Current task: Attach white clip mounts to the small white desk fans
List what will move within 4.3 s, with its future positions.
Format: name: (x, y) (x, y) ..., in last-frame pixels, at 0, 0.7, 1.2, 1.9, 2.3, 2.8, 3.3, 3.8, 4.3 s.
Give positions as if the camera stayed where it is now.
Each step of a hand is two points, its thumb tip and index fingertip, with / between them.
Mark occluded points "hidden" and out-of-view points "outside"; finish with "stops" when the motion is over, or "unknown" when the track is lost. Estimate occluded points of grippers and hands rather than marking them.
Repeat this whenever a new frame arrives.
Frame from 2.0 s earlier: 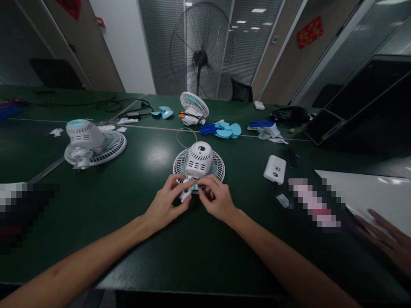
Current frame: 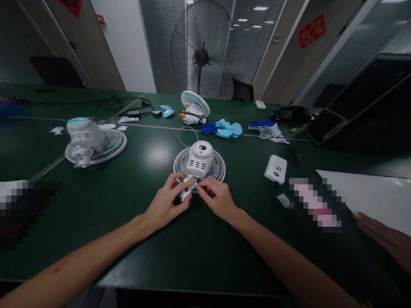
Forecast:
small white desk fan with open motor top: (200, 163) (200, 163) (199, 163) (161, 126) stops
left hand: (188, 197)/(195, 182) (188, 197)/(196, 182) (185, 186)/(190, 175) (157, 135)/(152, 130) (161, 148)/(162, 133) (179, 129)/(181, 124) (166, 134)/(167, 134) (101, 158)/(75, 144) (97, 152)/(88, 144)
right hand: (199, 188)/(197, 190) (196, 185)/(199, 194) (193, 194)/(193, 206) (193, 198)/(193, 210) (193, 199)/(192, 210) (153, 285)/(150, 225) (159, 272)/(148, 262) (203, 178)/(196, 178) (202, 180)/(194, 181)

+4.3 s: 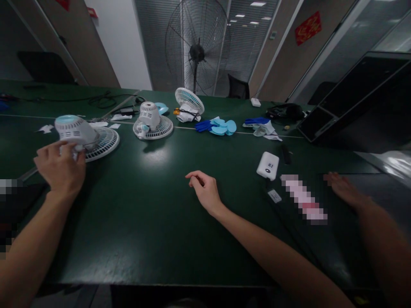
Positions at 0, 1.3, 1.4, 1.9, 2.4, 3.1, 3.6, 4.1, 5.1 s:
small white desk fan with light blue cap: (83, 139) (80, 136) (80, 138) (124, 159) (197, 162) (200, 160) stops
white clip mount: hidden (116, 152) (119, 153) (161, 165) (224, 176) (212, 202) (211, 202) (210, 211) (196, 199)
bolt with white knob: hidden hidden (129, 148) (129, 148) hidden hidden (181, 154) (211, 182) (205, 192)
left hand: (86, 150)/(76, 142) (116, 147)/(108, 139) (117, 148)/(109, 141) (137, 186)/(142, 178) (195, 193)/(205, 188) (165, 147)/(166, 141) (180, 161)/(179, 155) (194, 193)/(195, 191) (201, 206)/(199, 190)
right hand: (192, 177)/(186, 178) (189, 179)/(183, 181) (189, 180)/(182, 181) (194, 177)/(186, 176) (226, 166)/(225, 157) (214, 183)/(208, 185) (211, 184)/(206, 178) (205, 186)/(203, 181) (200, 196)/(196, 187)

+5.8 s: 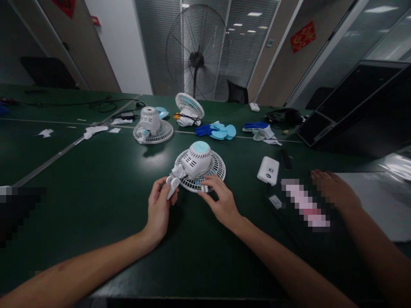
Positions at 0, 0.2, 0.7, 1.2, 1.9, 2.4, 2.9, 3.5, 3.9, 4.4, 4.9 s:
white clip mount: (173, 184) (171, 181) (172, 179) (195, 188) stops
bolt with white knob: (204, 188) (204, 188) (206, 189) (213, 184) (212, 186) (209, 183) stops
left hand: (173, 183)/(172, 182) (170, 177)/(171, 180) (181, 178)/(176, 177) (196, 200)/(193, 184) (198, 204)/(196, 185) (198, 203)/(197, 182) stops
right hand: (202, 193)/(200, 184) (202, 193)/(200, 185) (203, 192)/(200, 185) (209, 187)/(209, 181) (208, 189)/(208, 182) (208, 188)/(206, 178) (208, 190)/(203, 181) (216, 187)/(209, 181) (215, 187)/(208, 185) (209, 185)/(208, 180) (214, 188)/(207, 190)

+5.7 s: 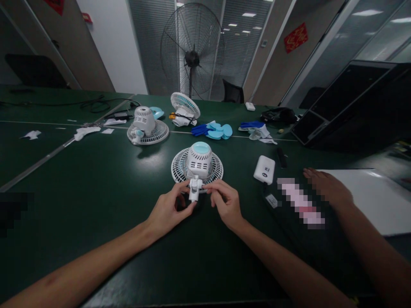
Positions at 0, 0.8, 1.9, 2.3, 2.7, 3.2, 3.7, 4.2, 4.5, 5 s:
left hand: (193, 204)/(191, 182) (192, 204)/(191, 182) (193, 206)/(202, 188) (193, 206)/(201, 192) (192, 205)/(202, 190) (192, 205)/(201, 189) stops
right hand: (213, 190)/(203, 189) (212, 188)/(204, 189) (205, 189)/(201, 186) (203, 193)/(198, 191) (205, 191)/(202, 181) (204, 191)/(201, 182) (205, 188)/(204, 191) (207, 190)/(201, 186) (204, 188)/(204, 186) (205, 195)/(202, 185)

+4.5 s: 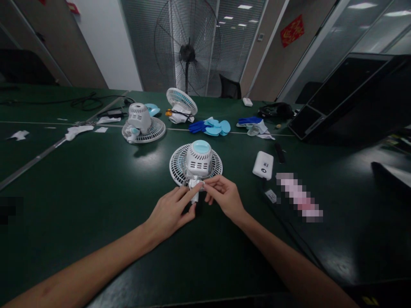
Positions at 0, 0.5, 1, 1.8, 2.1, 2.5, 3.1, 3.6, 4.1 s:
right hand: (204, 186)/(204, 184) (205, 193)/(202, 184) (206, 192)/(202, 183) (206, 191)/(203, 185) (206, 191)/(202, 183) (204, 184)/(207, 194) (206, 192)/(201, 183) (204, 184)/(203, 195) (205, 192)/(202, 183)

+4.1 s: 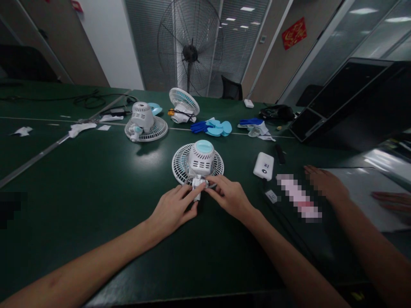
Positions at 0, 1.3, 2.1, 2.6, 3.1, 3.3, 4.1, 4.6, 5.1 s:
right hand: (207, 191)/(205, 182) (207, 182)/(205, 190) (208, 189)/(205, 185) (207, 186)/(207, 190) (208, 184)/(210, 194) (207, 184)/(210, 194) (207, 182)/(205, 190) (207, 191)/(205, 182) (206, 186)/(207, 190)

